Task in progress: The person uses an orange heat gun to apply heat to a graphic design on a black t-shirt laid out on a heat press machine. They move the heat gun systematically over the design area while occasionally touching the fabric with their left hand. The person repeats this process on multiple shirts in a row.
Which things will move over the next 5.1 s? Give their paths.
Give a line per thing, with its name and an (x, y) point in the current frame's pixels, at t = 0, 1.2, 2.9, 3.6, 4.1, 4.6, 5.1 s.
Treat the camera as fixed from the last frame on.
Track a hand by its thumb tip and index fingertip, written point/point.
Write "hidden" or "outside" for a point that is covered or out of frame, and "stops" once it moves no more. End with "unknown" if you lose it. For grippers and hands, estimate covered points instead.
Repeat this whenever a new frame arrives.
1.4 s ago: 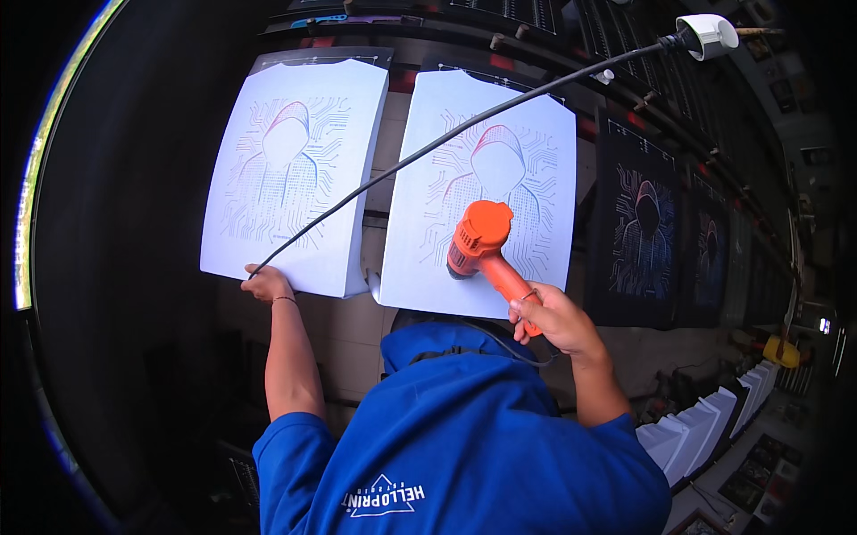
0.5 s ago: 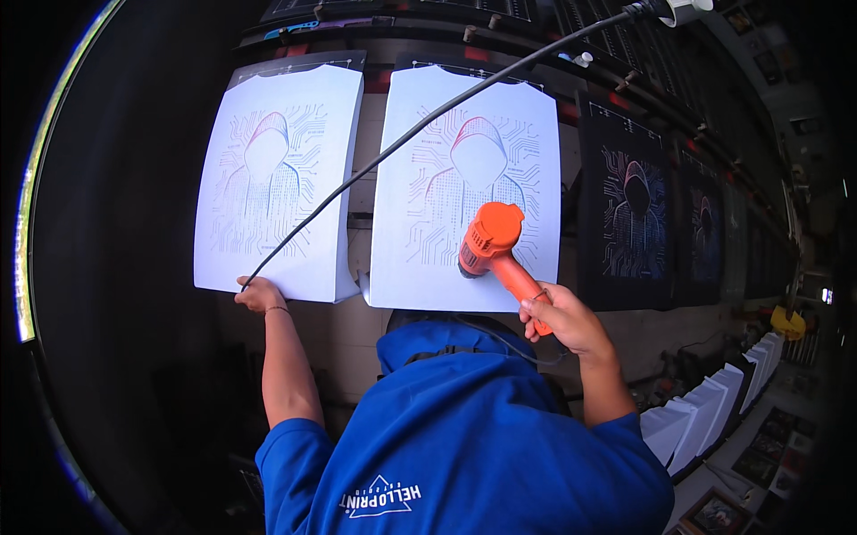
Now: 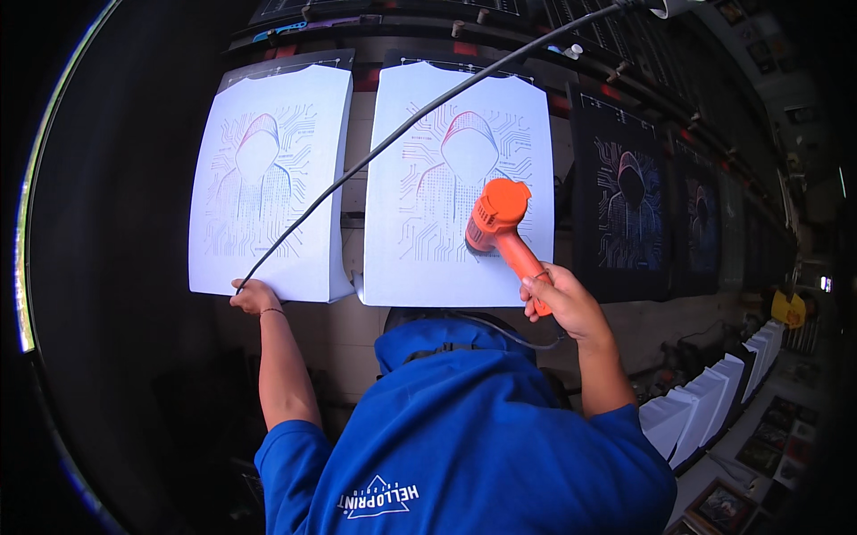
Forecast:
orange heat gun: (505, 234) (534, 247) (569, 236) (561, 198) (525, 177) (447, 188) (607, 249)
black power cord with white socket: (402, 130) (385, 128) (397, 120) (439, 124) (426, 119) (394, 89) (401, 80)
left hand: (233, 280)/(241, 297) (232, 281)/(239, 297) (232, 281)/(240, 296) (234, 282)/(242, 297) (235, 280)/(244, 293) (238, 262)/(241, 274) (283, 267)/(279, 273)
right hand: (526, 279)/(520, 282) (551, 292)/(545, 295) (566, 283)/(562, 286) (551, 243)/(546, 247) (524, 219)/(518, 222) (456, 248)/(458, 245) (602, 297)/(587, 289)

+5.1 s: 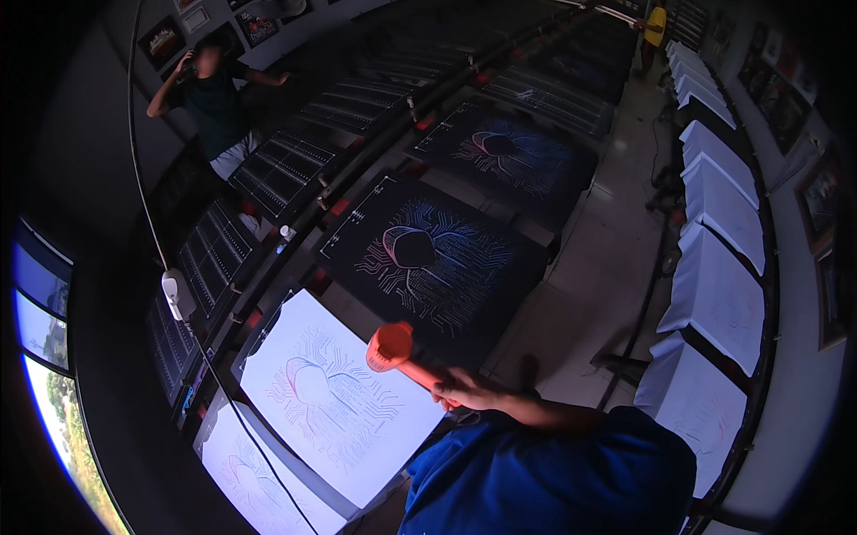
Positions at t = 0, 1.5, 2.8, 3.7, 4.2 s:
orange heat gun: (402, 358) (392, 182) (394, 195) (401, 184) (408, 175)
black power cord with white socket: (234, 408) (321, 315) (314, 292) stops
left hand: (321, 520)/(329, 522) (336, 497)/(342, 504) (499, 429)/(498, 431) (449, 319)/(447, 319) (464, 361)/(488, 337)
right hand: (434, 391)/(430, 389) (415, 191)/(420, 200) (417, 202)/(424, 208) (421, 197)/(428, 204) (427, 186)/(434, 193)

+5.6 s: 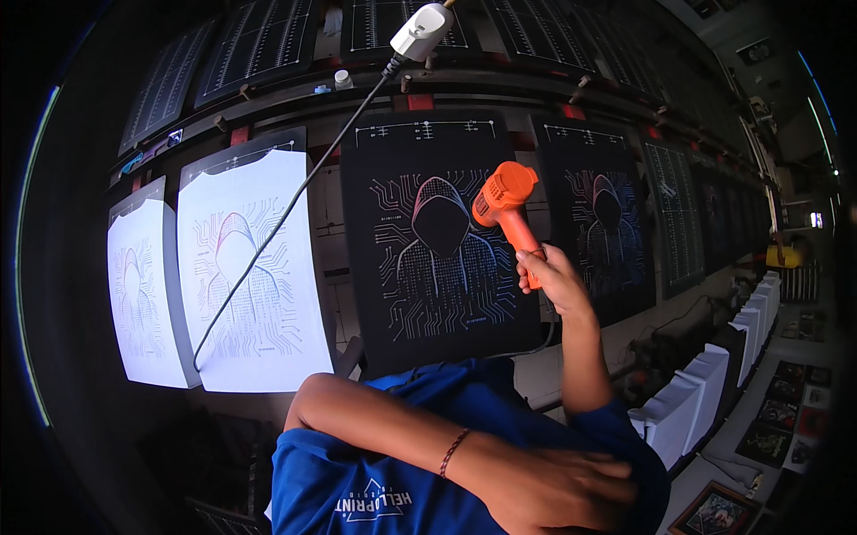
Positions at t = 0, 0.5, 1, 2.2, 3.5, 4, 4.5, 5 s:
orange heat gun: (509, 211) (533, 206) (530, 221) (449, 252) (520, 255) (508, 264) (474, 280) (541, 271)
black power cord with white socket: (295, 201) (295, 201) (295, 201) (295, 201) (99, 368) (276, 258) (251, 260) (252, 254)
left hand: outside outside outside (569, 515)/(574, 497) (176, 391)/(182, 388) (253, 367)/(251, 365) (255, 362)/(243, 359) (255, 364)/(242, 361)
right hand: (523, 250)/(520, 256) (541, 246)/(536, 251) (542, 262)/(537, 268) (473, 293)/(471, 299) (530, 298)/(526, 305) (526, 303)/(518, 307) (497, 318)/(491, 320) (553, 311)/(547, 314)

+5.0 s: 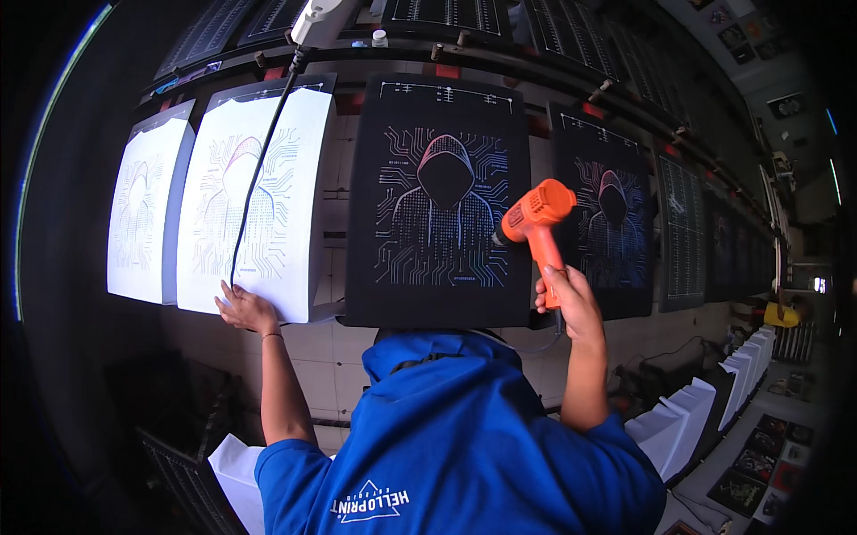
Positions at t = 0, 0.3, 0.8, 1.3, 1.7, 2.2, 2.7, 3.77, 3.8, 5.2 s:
orange heat gun: (538, 225) (495, 224) (468, 223) (502, 230) (395, 213) (388, 265) (408, 255) (459, 243) (462, 239) (492, 253)
right hand: (545, 267)/(540, 274) (508, 266)/(502, 273) (487, 267)/(481, 274) (513, 275)/(507, 280) (414, 260)/(417, 268) (419, 306)/(422, 309) (438, 292)/(441, 297) (480, 292)/(481, 295) (481, 292)/(482, 295) (510, 303)/(508, 305)

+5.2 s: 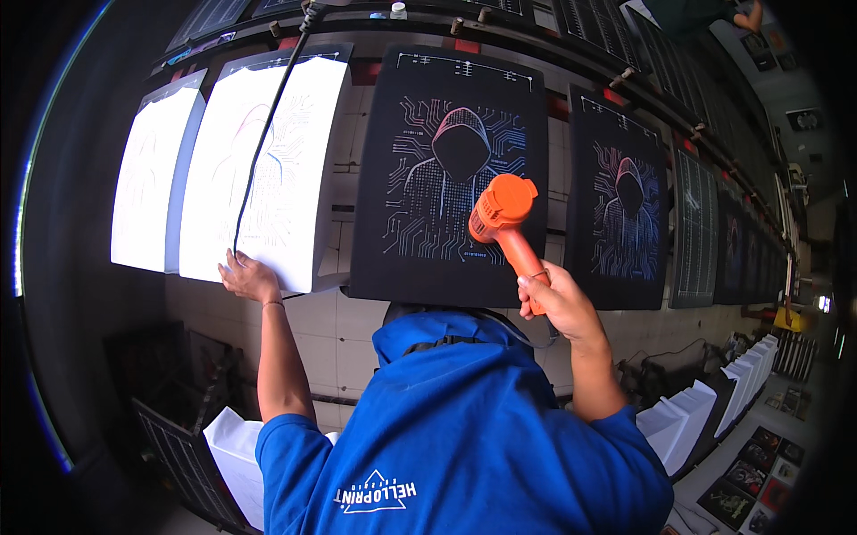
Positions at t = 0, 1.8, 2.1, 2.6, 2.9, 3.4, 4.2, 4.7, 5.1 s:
orange heat gun: (506, 227) (538, 217) (540, 235) (550, 253) (550, 235) (546, 223) (511, 189) (468, 175) (442, 163)
black power cord with white socket: (264, 134) (434, 49) stops
left hand: (238, 253)/(229, 251) (417, 207)/(403, 177) (430, 217)/(426, 184) (447, 255)/(452, 222) (439, 204)/(439, 171) (440, 253)/(445, 220) (411, 218)/(411, 185) (409, 266)/(408, 231) (380, 122)/(368, 95)
right hand: (522, 280)/(519, 283) (542, 270)/(536, 277) (545, 281)/(538, 286) (550, 302)/(543, 306) (547, 285)/(540, 289) (546, 271)/(540, 275) (516, 238)/(509, 244) (482, 222)/(480, 233) (460, 208)/(458, 217)

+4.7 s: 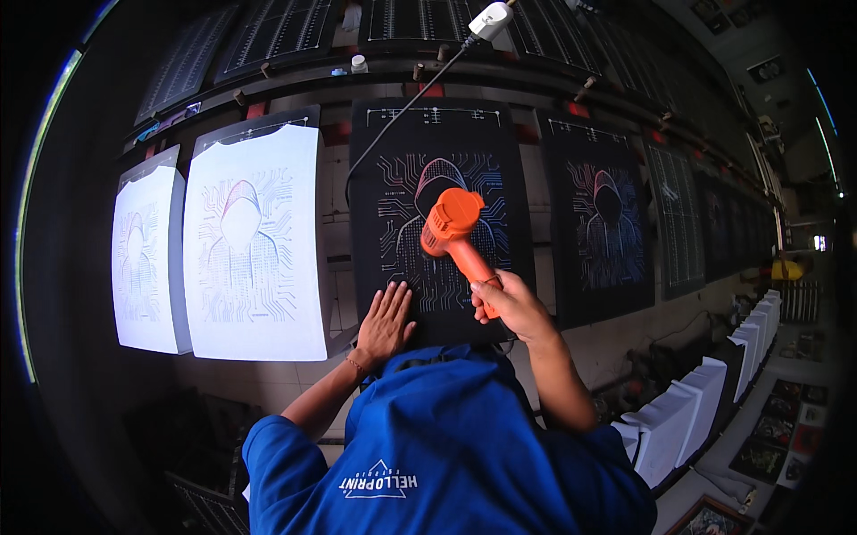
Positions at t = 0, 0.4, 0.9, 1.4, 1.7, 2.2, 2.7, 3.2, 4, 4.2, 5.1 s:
orange heat gun: (455, 238) (430, 231) (404, 246) (441, 269) (559, 275) (649, 264) (692, 176) (654, 162) (653, 158) (653, 155) (665, 163)
black power cord with white socket: (399, 112) (399, 112) (355, 136) (339, 238) (350, 248) (401, 290) (352, 287) (346, 297) (350, 291) (342, 299) (265, 314)
left hand: (413, 320)/(406, 287) (362, 187)/(346, 162) (320, 227)/(318, 242) (313, 329)/(318, 335) (347, 335)/(345, 340) (379, 364)/(370, 368) (363, 340)/(349, 340) (362, 338)/(348, 342) (362, 337)/(351, 342) (361, 339)/(349, 344) (296, 359)/(288, 369)
right hand: (476, 282)/(474, 289) (453, 273)/(453, 278) (430, 296)/(427, 295) (467, 323)/(463, 320) (576, 318)/(561, 319) (655, 304)/(643, 304) (700, 204)/(689, 208) (662, 182)/(656, 189) (658, 183)/(653, 189) (659, 182)/(655, 189) (666, 184)/(660, 191)

